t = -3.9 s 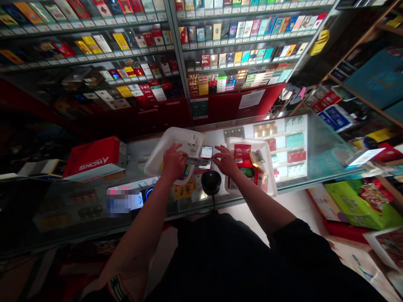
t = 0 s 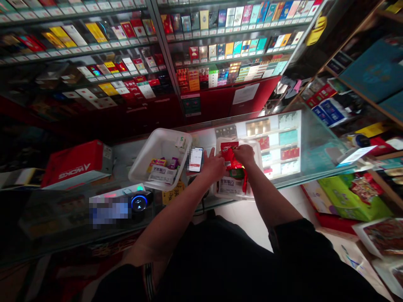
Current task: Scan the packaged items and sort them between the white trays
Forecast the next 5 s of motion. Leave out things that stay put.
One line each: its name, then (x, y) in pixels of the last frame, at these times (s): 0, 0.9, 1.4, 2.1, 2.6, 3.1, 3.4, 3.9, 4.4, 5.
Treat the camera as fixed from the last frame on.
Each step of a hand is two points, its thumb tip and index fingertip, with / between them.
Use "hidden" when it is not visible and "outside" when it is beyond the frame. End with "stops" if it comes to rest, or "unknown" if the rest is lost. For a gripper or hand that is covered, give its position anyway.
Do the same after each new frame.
red sachet: (230, 154) (208, 151) (200, 148) (201, 152) (199, 157) (197, 154) (196, 156) (191, 153) (195, 156) (189, 152)
left hand: (225, 167)/(227, 161) (204, 160)/(205, 160) (193, 149)/(196, 149) (195, 156)/(195, 157) (193, 163)/(194, 163) (190, 160)/(193, 160) (188, 161)/(191, 163) (186, 159)/(188, 159) (187, 163)/(189, 165) (181, 159)/(183, 160)
right hand: (233, 150)/(235, 152) (215, 159)/(216, 157) (208, 165)/(209, 169) (215, 163)/(211, 163) (214, 168)/(212, 168) (214, 163)/(212, 163) (213, 162)/(211, 163) (206, 162)/(208, 161) (208, 164)/(209, 155) (205, 160)/(205, 155)

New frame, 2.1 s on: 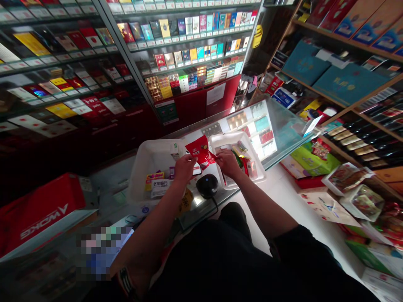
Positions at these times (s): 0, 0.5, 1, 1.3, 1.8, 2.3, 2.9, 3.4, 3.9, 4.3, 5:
red sachet: (200, 153) (199, 158) (196, 156) (196, 157) (191, 156) (194, 159) (188, 156) (164, 164) (151, 178) (151, 167) (150, 177)
left hand: (197, 157)/(197, 159) (196, 165)/(197, 165) (193, 163)/(196, 162) (191, 165)/(193, 166) (188, 163)/(190, 162) (190, 167)/(192, 168) (184, 164)/(186, 164) (155, 166)/(157, 166) (144, 171)/(140, 174) (159, 165)/(155, 164) (230, 158)/(229, 158)
right hand: (216, 159)/(213, 160) (216, 164)/(214, 165) (215, 159)/(213, 160) (213, 159)/(212, 161) (208, 161)/(210, 159) (210, 162)/(208, 154) (207, 158)/(206, 154) (182, 172)/(180, 172) (160, 189)/(162, 191) (175, 179)/(175, 179) (245, 157)/(244, 157)

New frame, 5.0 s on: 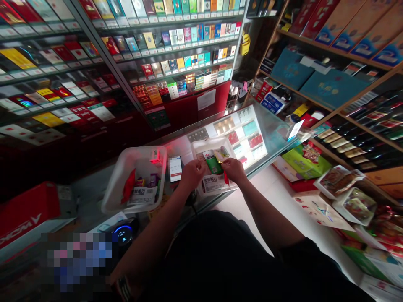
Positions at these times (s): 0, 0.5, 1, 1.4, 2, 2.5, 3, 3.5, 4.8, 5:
yellow and pink box: (222, 157) (222, 158) (218, 158) (207, 157) (187, 162) (183, 163) (182, 166) (181, 170) (136, 181) (130, 186)
left hand: (205, 166)/(205, 165) (220, 157)/(215, 156) (215, 160)/(212, 158) (202, 160)/(198, 157) (176, 167)/(179, 161) (177, 178)/(172, 166) (175, 184)/(173, 171) (177, 187)/(174, 175) (121, 188)/(126, 177) (114, 188)/(120, 184)
right hand: (223, 164)/(222, 164) (230, 161)/(229, 160) (231, 156)/(230, 155) (216, 155)/(215, 155) (198, 160)/(195, 158) (192, 166)/(191, 159) (191, 165)/(189, 160) (190, 167)/(188, 163) (144, 184)/(147, 181) (131, 191)/(138, 194)

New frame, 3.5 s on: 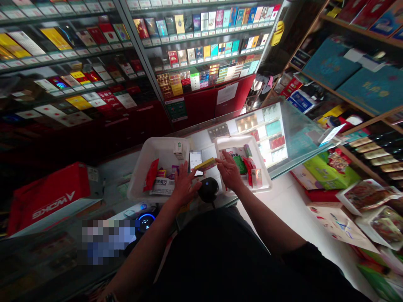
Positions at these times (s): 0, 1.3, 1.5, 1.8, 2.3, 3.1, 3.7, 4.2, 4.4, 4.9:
yellow and pink box: (205, 164) (164, 171) (157, 175) (152, 179) (154, 181) (154, 184) stops
left hand: (201, 182)/(197, 169) (152, 177)/(154, 166) (144, 176)/(147, 172) (142, 177)/(142, 179) (155, 178)/(147, 178) (201, 172)/(197, 164) (229, 182)/(228, 174) (232, 184)/(233, 169) (231, 179)/(236, 165) (230, 175)/(235, 173)
right hand: (218, 163)/(214, 159) (172, 176)/(173, 173) (159, 180)/(164, 185) (151, 182)/(157, 188) unknown

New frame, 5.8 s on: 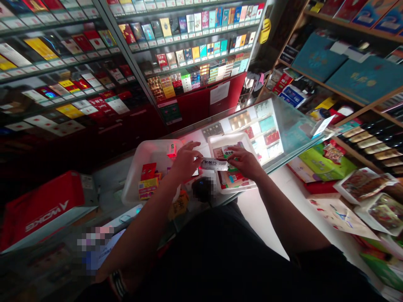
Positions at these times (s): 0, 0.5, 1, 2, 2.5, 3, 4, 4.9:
white medicine box with dark lettering: (214, 164) (196, 166) (193, 170) (182, 170) (158, 168) (165, 165) stops
left hand: (200, 158)/(204, 159) (182, 164)/(184, 165) (180, 166)/(182, 168) (167, 171)/(169, 171) (142, 167)/(144, 167) (148, 166)/(148, 166) (228, 159)/(229, 159) (233, 167)/(232, 159)
right hand: (229, 161)/(226, 162) (210, 162)/(208, 164) (207, 167)/(205, 168) (197, 165)/(195, 167) (174, 167)/(171, 168) (181, 165)/(179, 164) (234, 152)/(234, 149) (234, 140)/(231, 143)

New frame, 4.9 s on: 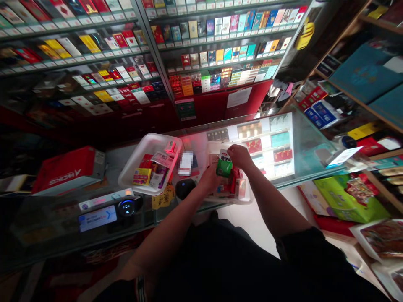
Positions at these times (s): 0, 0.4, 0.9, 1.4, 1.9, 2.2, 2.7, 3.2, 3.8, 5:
green and white sachet: (224, 164) (217, 159) (201, 168) (195, 171) (195, 171) (191, 173) (185, 173) (168, 168) (149, 178) (153, 180)
left hand: (220, 177)/(223, 169) (209, 165)/(206, 168) (189, 168)/(190, 169) (182, 170)/(185, 171) (183, 170)/(186, 171) (180, 173)/(183, 173) (175, 173)/(180, 174) (155, 173)/(158, 172) (144, 185)/(146, 185) (215, 191)/(218, 190)
right hand: (229, 150)/(227, 153) (230, 147)/(228, 149) (215, 160)/(217, 164) (213, 167)/(210, 167) (213, 167)/(209, 168) (209, 169)/(206, 168) (205, 167)/(202, 167) (184, 159)/(183, 161) (161, 163)/(159, 164) (230, 182)/(227, 180)

